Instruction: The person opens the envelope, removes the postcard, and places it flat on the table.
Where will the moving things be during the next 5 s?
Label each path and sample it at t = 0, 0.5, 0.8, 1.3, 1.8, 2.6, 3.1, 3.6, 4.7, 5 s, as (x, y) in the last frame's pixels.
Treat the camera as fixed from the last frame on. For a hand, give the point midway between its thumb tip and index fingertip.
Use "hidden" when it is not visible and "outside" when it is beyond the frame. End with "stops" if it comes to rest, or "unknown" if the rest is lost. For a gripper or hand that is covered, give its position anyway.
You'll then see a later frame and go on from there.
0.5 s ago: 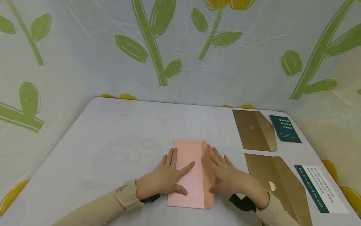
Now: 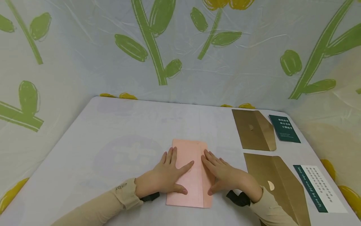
left hand: (192, 178) (203, 169) (204, 167) (202, 166) (201, 164) (201, 162) (200, 164) (199, 166) (202, 169) (202, 169)

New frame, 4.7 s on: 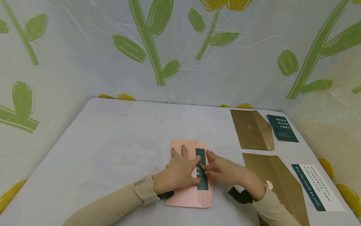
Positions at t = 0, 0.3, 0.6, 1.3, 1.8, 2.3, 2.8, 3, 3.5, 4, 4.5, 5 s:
pink envelope: (186, 173) (186, 173) (186, 173) (186, 172) (186, 172) (185, 173) (185, 174) (184, 174) (183, 174) (179, 175) stops
dark green postcard: (201, 169) (201, 169) (201, 169) (203, 169) (204, 170) (208, 171) (208, 171) (210, 172) (217, 173) (225, 174) (226, 174) (225, 168)
left hand: (201, 169) (201, 168) (201, 168) (201, 169) (201, 169) (201, 171) (200, 171) (199, 173) (198, 174) (194, 175) (199, 194) (199, 197)
right hand: (204, 170) (200, 171) (200, 172) (202, 173) (203, 174) (209, 176) (203, 178) (205, 180) (213, 181) (221, 182) (221, 191) (220, 183)

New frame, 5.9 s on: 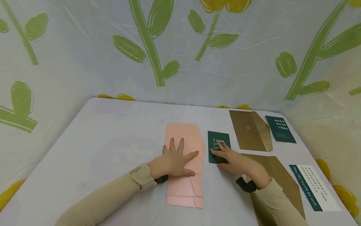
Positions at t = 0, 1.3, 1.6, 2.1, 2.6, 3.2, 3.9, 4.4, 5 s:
pink envelope: (182, 147) (152, 122) (139, 122) (109, 122) (104, 120) (97, 120) (96, 121) (96, 121) (93, 122)
dark green postcard: (219, 147) (202, 121) (193, 120) (175, 118) (160, 120) (141, 123) (138, 124) stops
left hand: (197, 163) (163, 133) (149, 134) (115, 135) (114, 130) (109, 129) (108, 130) (107, 130) (122, 121)
right hand: (215, 159) (197, 128) (187, 125) (168, 125) unknown

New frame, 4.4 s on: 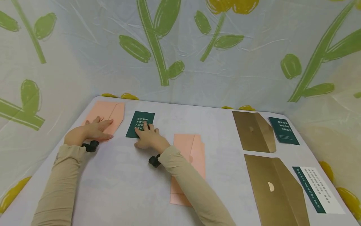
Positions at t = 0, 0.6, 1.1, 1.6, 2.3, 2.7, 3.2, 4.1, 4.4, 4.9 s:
left hand: (112, 129) (127, 120) (173, 138) (193, 168) unknown
right hand: (134, 136) (148, 126) (186, 126) (202, 154) (194, 175) (194, 177) (195, 176) (196, 170) (195, 165) (207, 161)

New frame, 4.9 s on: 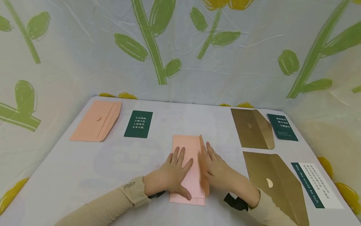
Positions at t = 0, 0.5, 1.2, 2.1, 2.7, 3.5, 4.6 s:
left hand: (193, 179) (193, 183) (202, 167) (202, 162) (201, 160) (200, 161) (202, 164)
right hand: (205, 159) (206, 168) (202, 169) stops

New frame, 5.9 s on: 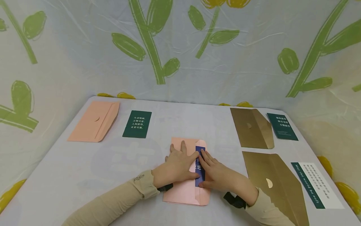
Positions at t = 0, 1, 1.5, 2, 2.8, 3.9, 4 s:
navy blue postcard: hidden (202, 167) (203, 167) (208, 168) (210, 169) hidden hidden

